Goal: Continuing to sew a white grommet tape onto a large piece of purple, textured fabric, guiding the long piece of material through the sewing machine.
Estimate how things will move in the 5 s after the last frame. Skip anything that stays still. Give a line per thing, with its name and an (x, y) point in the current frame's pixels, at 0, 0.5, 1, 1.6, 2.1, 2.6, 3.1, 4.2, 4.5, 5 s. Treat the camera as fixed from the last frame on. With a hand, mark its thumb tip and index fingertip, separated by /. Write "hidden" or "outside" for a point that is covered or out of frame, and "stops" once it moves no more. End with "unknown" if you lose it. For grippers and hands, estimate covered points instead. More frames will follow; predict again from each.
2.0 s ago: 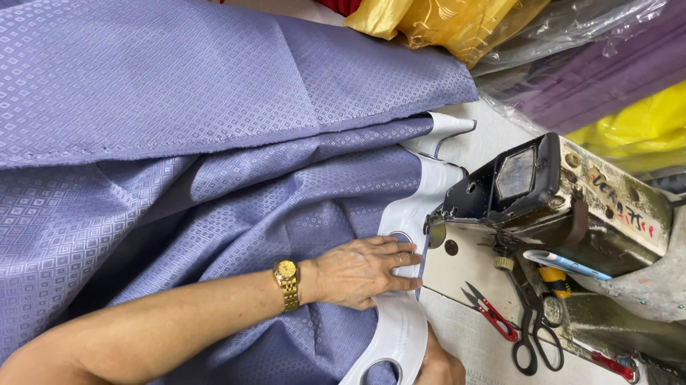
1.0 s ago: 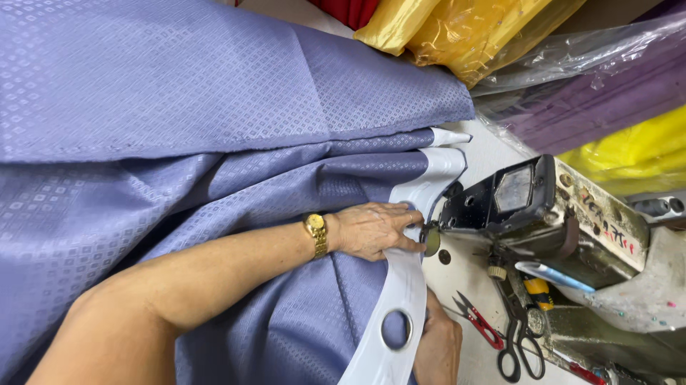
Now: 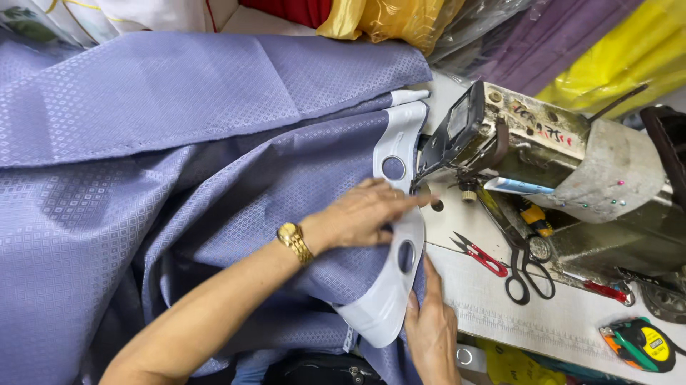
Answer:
purple textured curtain fabric: (225, 187) (232, 191) (231, 202) (234, 189) (223, 197) (225, 201) (227, 192) (245, 193) (253, 188) (220, 203)
white grommet tape: (401, 225) (372, 233) (403, 261) (399, 234) (399, 234) (398, 236) (357, 218) (388, 244) stops
left hand: (393, 238)/(437, 195) (375, 262)/(398, 234) (388, 263)/(405, 248) (323, 236)/(306, 201) (295, 223)/(297, 183) (402, 307)/(437, 272) (331, 225)/(346, 212) (379, 328)/(406, 299) (363, 321)/(409, 305) (366, 319)/(406, 304)
right hand: (412, 293)/(429, 254) (388, 297)/(412, 268) (404, 337)/(410, 335) (392, 345)/(400, 329) (384, 346)/(391, 339) (375, 335)/(391, 315) (393, 345)/(406, 316) unknown

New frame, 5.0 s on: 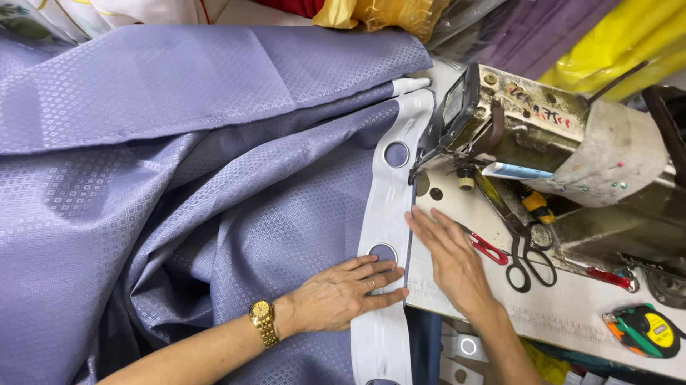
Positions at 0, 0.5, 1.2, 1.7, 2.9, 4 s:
purple textured curtain fabric: (220, 192) (234, 179) (239, 173) (234, 172) (205, 192) (226, 193)
white grommet tape: (386, 230) (393, 219) (389, 203) (393, 203) (399, 231) (383, 232)
left hand: (367, 307)/(406, 291) (386, 266)/(399, 266) (388, 250)/(405, 236) (391, 226)/(407, 214) (321, 242)/(322, 201) (337, 360)/(403, 284)
right hand: (443, 247)/(410, 218) (415, 311)/(403, 283) (403, 285)/(392, 277) (411, 258)/(397, 250) (419, 232)/(407, 214) (393, 334)/(401, 318)

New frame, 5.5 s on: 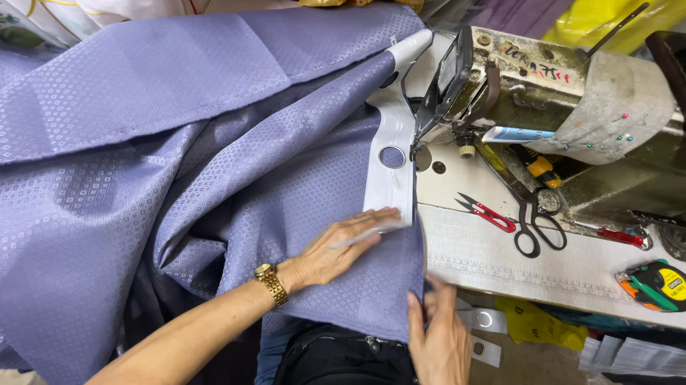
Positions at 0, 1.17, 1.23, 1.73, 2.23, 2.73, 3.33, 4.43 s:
purple textured curtain fabric: (220, 176) (226, 169) (227, 169) (228, 167) (232, 172) (234, 162) (238, 161) (228, 163)
white grommet tape: (389, 187) (390, 185) (389, 184) (390, 183) (391, 166) (394, 152) (397, 157) (392, 161)
left hand: (376, 242)/(399, 214) (388, 246)/(408, 218) (390, 249)/(408, 219) (393, 259)/(414, 233) (396, 239)/(415, 213) (396, 212)/(414, 189) (383, 193)/(416, 185) (399, 226)/(418, 223)
right hand: (414, 300)/(428, 278) (404, 278)/(412, 301) (404, 281)/(412, 300) unknown

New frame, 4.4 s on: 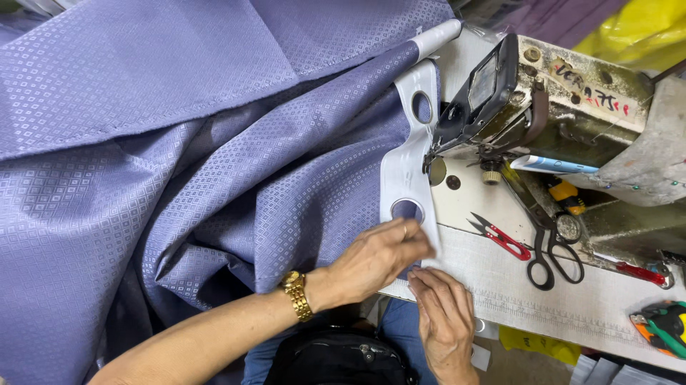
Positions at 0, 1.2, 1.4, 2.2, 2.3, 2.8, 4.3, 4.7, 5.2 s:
purple textured curtain fabric: (225, 166) (237, 158) (239, 160) (241, 159) (241, 158) (234, 149) (229, 150) (217, 155) (214, 152)
white grommet tape: (407, 176) (406, 170) (406, 172) (406, 168) (406, 165) (406, 141) (417, 116) (414, 107) (408, 100)
red thread snips: (502, 237) (502, 237) (502, 237) (502, 237) (502, 237) (502, 237) (494, 242) (486, 232) (447, 216)
left hand: (409, 251)/(431, 251) (403, 286)/(407, 270) (403, 288)/(406, 274) (404, 277)/(407, 264) (404, 271)/(406, 258) (401, 240)/(409, 228) (417, 178)/(416, 173) (419, 169)/(412, 163) (415, 160)/(424, 139)
right hand: (410, 285)/(411, 275) (408, 304)/(410, 281) (408, 304)/(410, 283) (410, 294)/(409, 271) (408, 290)/(408, 267) (408, 261)/(409, 235) (490, 251)/(499, 229) (496, 233)/(494, 227) (435, 222)/(453, 205)

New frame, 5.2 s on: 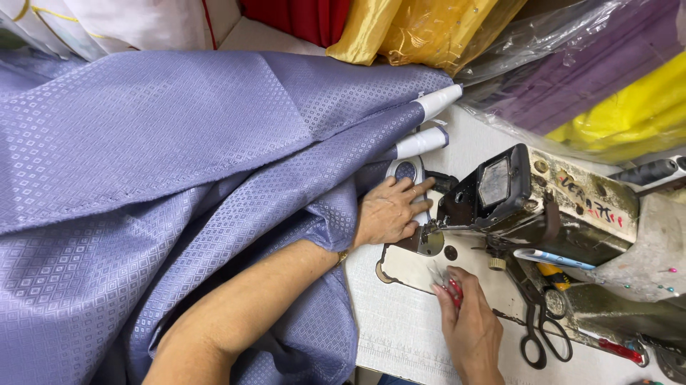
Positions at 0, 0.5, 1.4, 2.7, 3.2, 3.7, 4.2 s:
purple textured curtain fabric: (214, 203) (208, 204) (195, 237) (252, 339) (257, 375) (286, 377) (280, 351)
white grommet tape: (409, 166) (400, 167) (417, 323) (405, 325) (396, 355) (412, 361) (406, 360)
red thread snips: (450, 287) (439, 262) (496, 288) (496, 288) (496, 288) (496, 288) (490, 291)
left hand: (416, 224)/(425, 205) (395, 230)/(408, 214) (431, 330)/(455, 312) (356, 273)/(348, 223) (376, 318)/(386, 279) (409, 307)/(422, 274) (448, 274)/(447, 276)
right hand: (437, 290)/(452, 273) (431, 262)/(444, 262) (453, 337)/(452, 301) unknown

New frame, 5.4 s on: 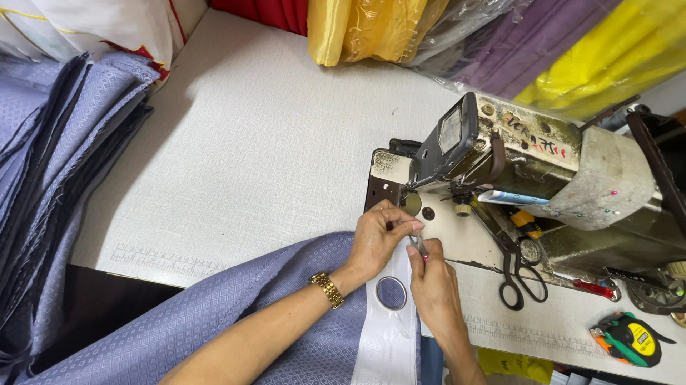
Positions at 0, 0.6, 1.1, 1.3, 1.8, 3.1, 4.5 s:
purple textured curtain fabric: (268, 321) (246, 302) (256, 332) (272, 337) (287, 318) (305, 298) (317, 289)
white grommet tape: (388, 319) (373, 285) (401, 299) (400, 305) (415, 296) (414, 284) (421, 283)
red thread snips: (419, 246) (466, 234) (482, 256) stops
left hand: (420, 224)/(420, 223) (373, 225)/(360, 187) (355, 269)/(383, 253) (368, 253)/(379, 222) (382, 245)/(398, 222) (388, 238)/(403, 215) (394, 176)/(398, 171)
right hand: (414, 248)/(418, 252) (461, 241)/(475, 232) (383, 278)/(393, 251) (390, 253)/(397, 245) (413, 254)/(406, 219) (401, 236)/(406, 208) (414, 223)/(414, 204)

